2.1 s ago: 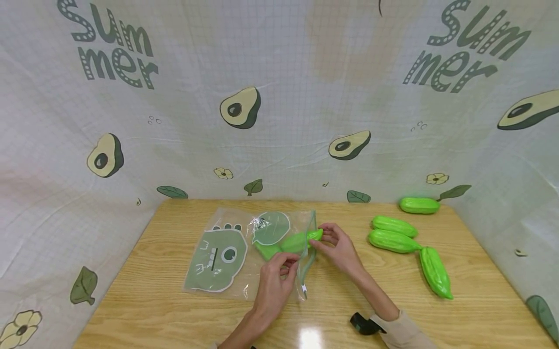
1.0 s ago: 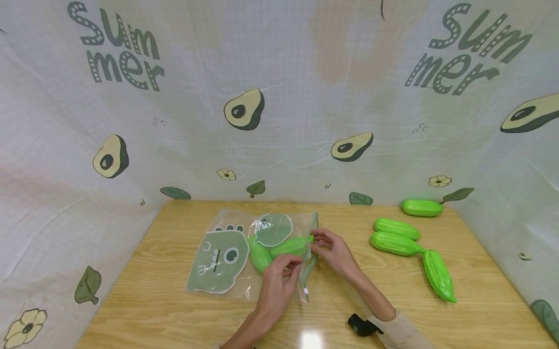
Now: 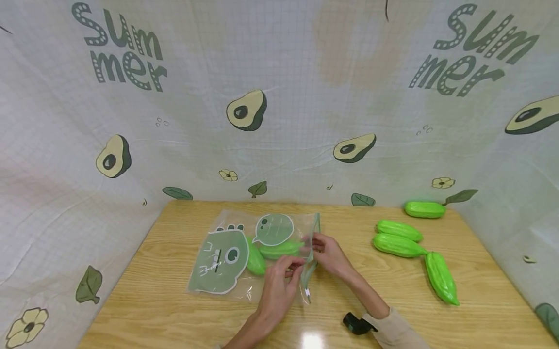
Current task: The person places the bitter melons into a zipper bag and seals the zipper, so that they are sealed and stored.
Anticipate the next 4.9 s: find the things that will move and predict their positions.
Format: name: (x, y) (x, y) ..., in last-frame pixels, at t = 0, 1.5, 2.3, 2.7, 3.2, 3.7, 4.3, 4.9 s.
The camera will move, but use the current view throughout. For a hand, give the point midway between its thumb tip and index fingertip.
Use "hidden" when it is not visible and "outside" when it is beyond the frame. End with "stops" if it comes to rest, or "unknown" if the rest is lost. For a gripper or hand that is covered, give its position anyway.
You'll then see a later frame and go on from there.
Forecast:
right hand: (305, 248) (314, 253) (336, 250) (349, 248) (369, 248) (388, 246) (405, 247) (414, 251)

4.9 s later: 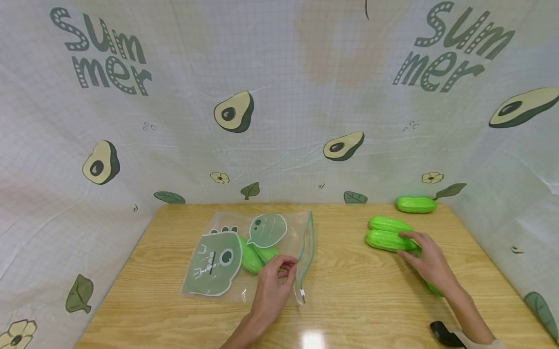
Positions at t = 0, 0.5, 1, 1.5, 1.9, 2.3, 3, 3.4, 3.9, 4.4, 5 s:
green bitter melon: (390, 241) (390, 241) (389, 242) (385, 239) (383, 239) (382, 239) (379, 240) (373, 238) (366, 236) (355, 234) (344, 234)
right hand: (405, 247) (406, 247) (405, 249) (402, 248) (400, 248) (398, 248) (396, 245) (393, 243) (387, 242) (376, 240) (365, 239)

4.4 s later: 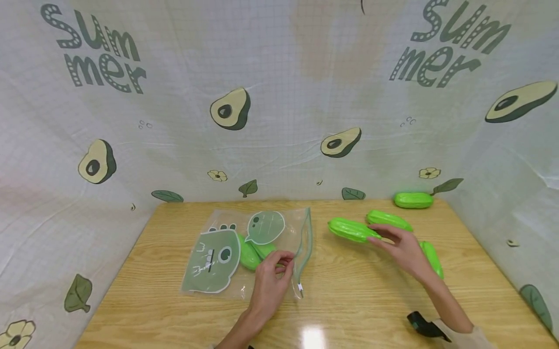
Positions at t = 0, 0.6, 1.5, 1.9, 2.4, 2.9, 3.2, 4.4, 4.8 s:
green bitter melon: (353, 231) (342, 231) (328, 234) (323, 235) (317, 237) (311, 237) (307, 237) (294, 239) (293, 240)
right hand: (374, 236) (362, 235) (346, 238) (340, 238) (335, 239) (327, 240) (323, 240) (309, 241) (307, 241)

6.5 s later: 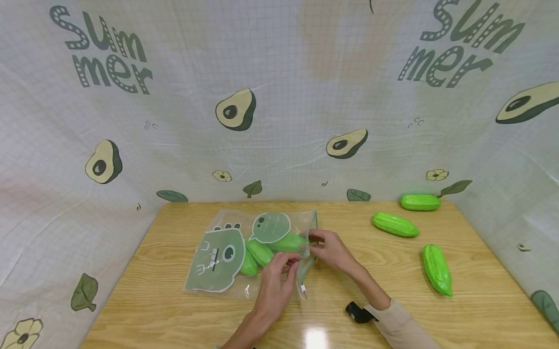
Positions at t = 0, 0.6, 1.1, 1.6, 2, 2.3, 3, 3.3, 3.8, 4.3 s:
green bitter melon: (287, 242) (284, 242) (280, 243) (274, 245) (270, 247) stops
right hand: (306, 245) (302, 244) (299, 245) (297, 246) (293, 247) (292, 248) (294, 247) (303, 247) (313, 244) (327, 243)

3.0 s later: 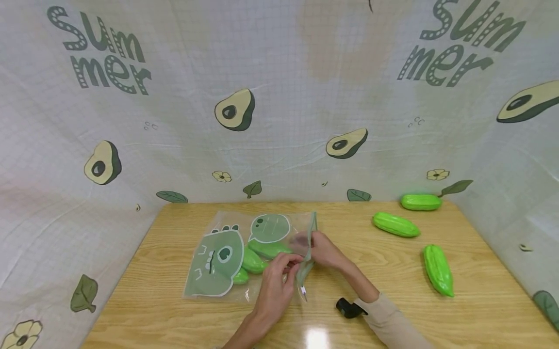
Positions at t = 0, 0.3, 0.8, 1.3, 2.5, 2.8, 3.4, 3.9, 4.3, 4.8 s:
right hand: (294, 248) (303, 247) (313, 245) (327, 244) (360, 242) (371, 245) (385, 248) (396, 250) (405, 253) (419, 259)

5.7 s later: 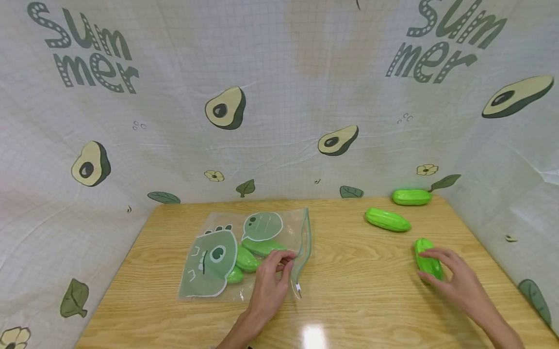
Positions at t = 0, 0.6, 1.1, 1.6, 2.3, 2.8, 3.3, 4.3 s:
green bitter melon: (429, 263) (429, 263) (430, 263) (433, 263) (427, 260) (420, 258) (410, 251) (386, 242)
right hand: (426, 269) (429, 274) (432, 276) (438, 273) (438, 267) (435, 265) (429, 258) (403, 249)

